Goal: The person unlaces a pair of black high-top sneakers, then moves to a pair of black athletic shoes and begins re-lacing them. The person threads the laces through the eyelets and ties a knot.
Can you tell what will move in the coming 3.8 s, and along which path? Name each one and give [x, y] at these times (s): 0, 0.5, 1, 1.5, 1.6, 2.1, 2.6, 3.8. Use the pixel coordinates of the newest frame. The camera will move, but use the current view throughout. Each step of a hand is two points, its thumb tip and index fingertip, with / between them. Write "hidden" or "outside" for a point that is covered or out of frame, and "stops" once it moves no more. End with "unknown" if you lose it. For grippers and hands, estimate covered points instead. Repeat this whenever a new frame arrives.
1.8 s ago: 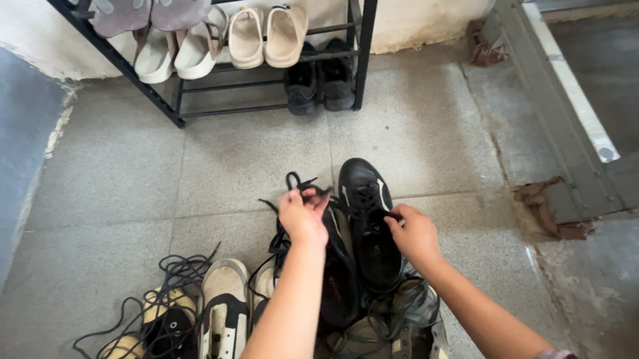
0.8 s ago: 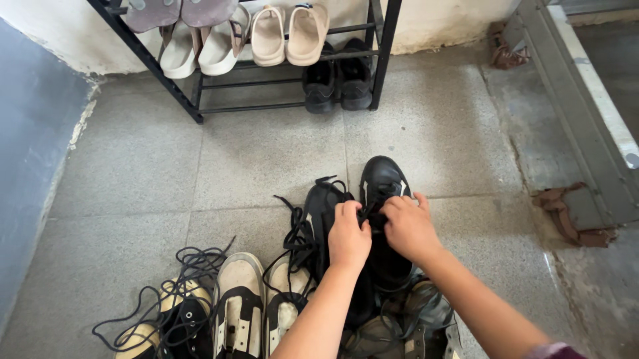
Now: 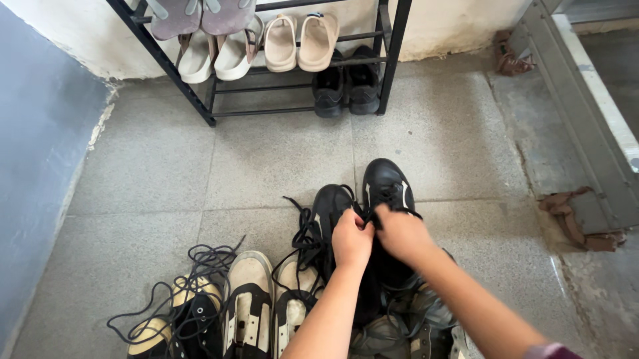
black shoelace: [387, 204] [437, 187] [403, 193] [379, 200] [378, 209] [365, 199] [375, 196] [389, 196]
left hand: [370, 223]/[359, 225] [370, 225]/[361, 216] [392, 211]/[388, 208] [354, 194]/[374, 198] [359, 189]/[371, 202] [347, 191]/[352, 198] [357, 208]/[362, 202] [370, 223]/[361, 221]
right hand: [380, 228]/[384, 217] [456, 167]/[462, 167] [406, 215]/[414, 212] [408, 215]/[418, 216] [407, 215]/[416, 216] [408, 214]/[416, 213] [402, 215]/[388, 201] [408, 185]/[404, 189]

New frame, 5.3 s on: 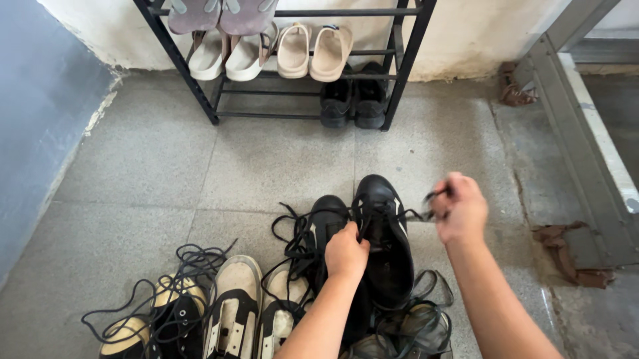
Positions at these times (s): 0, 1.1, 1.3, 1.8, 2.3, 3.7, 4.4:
black shoelace: [419, 211] [387, 212] [379, 209] [360, 215] [385, 208] [371, 215] [419, 201]
left hand: [364, 239]/[356, 236] [379, 208]/[368, 206] [355, 195]/[362, 206] [329, 199]/[316, 193] [376, 211]/[377, 209] [369, 235]/[361, 230] [366, 233]/[357, 231]
right hand: [449, 175]/[444, 177] [404, 226]/[412, 225] [406, 228]/[411, 226] [407, 228]/[413, 226] [404, 227]/[412, 226] [385, 227]/[379, 213] [455, 190]/[456, 190]

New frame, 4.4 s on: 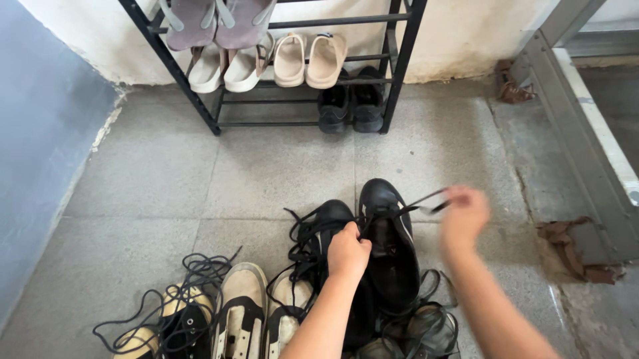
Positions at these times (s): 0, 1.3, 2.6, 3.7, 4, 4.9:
black shoelace: [417, 204] [397, 210] [383, 213] [359, 211] [361, 209] [364, 219]
left hand: [364, 238]/[356, 236] [387, 226]/[390, 222] [370, 230]/[359, 230] [354, 216]/[339, 202] [353, 210]/[356, 213] [385, 246]/[369, 241]
right hand: [453, 192]/[453, 192] [395, 232]/[407, 226] [407, 240]/[421, 212] [407, 243]/[417, 215] [407, 244]/[417, 215] [381, 221]/[381, 218]

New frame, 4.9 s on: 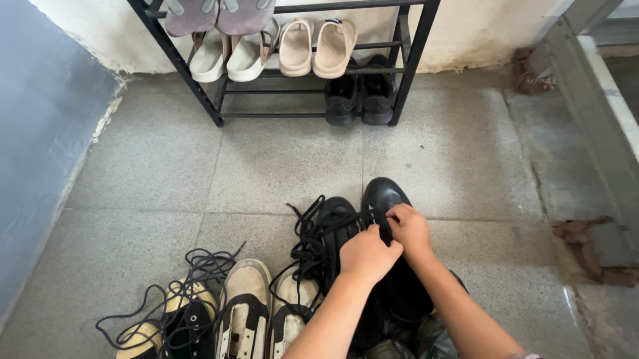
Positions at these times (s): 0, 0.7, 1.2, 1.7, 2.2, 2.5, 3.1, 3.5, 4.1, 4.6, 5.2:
black shoelace: [371, 215] [376, 217] [437, 204] [390, 216] [383, 218] [439, 214] [400, 216] [399, 209] [405, 206] [357, 205] [380, 209]
left hand: [394, 245]/[377, 239] [377, 246]/[375, 252] [370, 250]/[372, 254] [371, 249]/[371, 253] [369, 247]/[371, 252] [370, 250]/[371, 254] [393, 220]/[392, 217] [398, 216]/[387, 213] [398, 211]/[397, 199] [348, 190]/[348, 189] [377, 206]/[378, 206]
right hand: [389, 218]/[390, 215] [391, 226]/[390, 221] [476, 188]/[480, 182] [409, 208]/[402, 210] [391, 226]/[392, 219] [454, 195]/[452, 189] [410, 226]/[416, 233] stops

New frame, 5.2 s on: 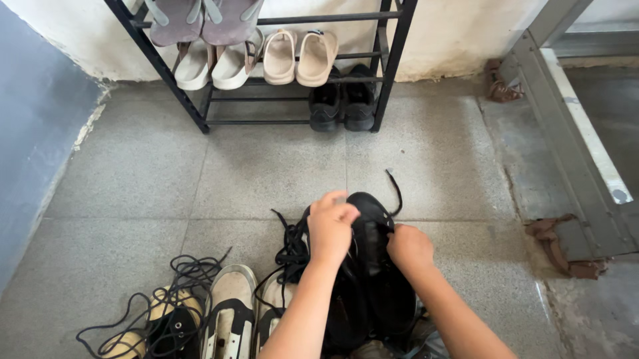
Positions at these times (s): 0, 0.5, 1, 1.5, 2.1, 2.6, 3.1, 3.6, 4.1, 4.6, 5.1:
black shoelace: [361, 214] [379, 218] [323, 201] [354, 222] [340, 186] [378, 210] [393, 194] [369, 207] [360, 228] [398, 142] [316, 216]
left hand: [359, 211]/[359, 212] [382, 221]/[379, 206] [306, 190]/[309, 195] [358, 230]/[354, 230] [331, 159]/[348, 167] [348, 213]/[331, 194] [351, 240]/[345, 232] [349, 243]/[344, 234] [348, 244]/[346, 235] [351, 244]/[346, 237] [311, 215]/[314, 209]
right hand: [390, 235]/[397, 236] [388, 234]/[394, 237] [386, 229]/[396, 238] [371, 239]/[377, 218] [368, 238]/[365, 226] [388, 211]/[377, 218] [407, 196]/[401, 203] [378, 207]/[376, 202] [369, 234]/[374, 227] [418, 159]/[418, 155] [310, 243]/[311, 223]

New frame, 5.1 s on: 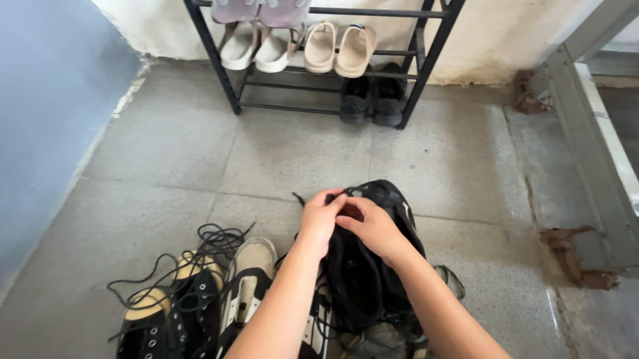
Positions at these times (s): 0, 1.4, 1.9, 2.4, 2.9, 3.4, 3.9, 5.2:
black shoelace: [351, 193] [350, 244] stops
gray shoelace: hidden [383, 337] [383, 350] [395, 323] [391, 358] [387, 338] outside outside
left hand: [342, 195]/[344, 191] outside/[376, 349] outside [367, 335]/[369, 330] outside/[388, 348] [376, 350]/[374, 331] outside/[334, 357] outside
right hand: [341, 220]/[342, 202] [405, 341]/[407, 324] outside/[389, 348] [434, 322]/[423, 319] outside/[380, 352] outside [526, 341]/[505, 342] outside/[404, 353]

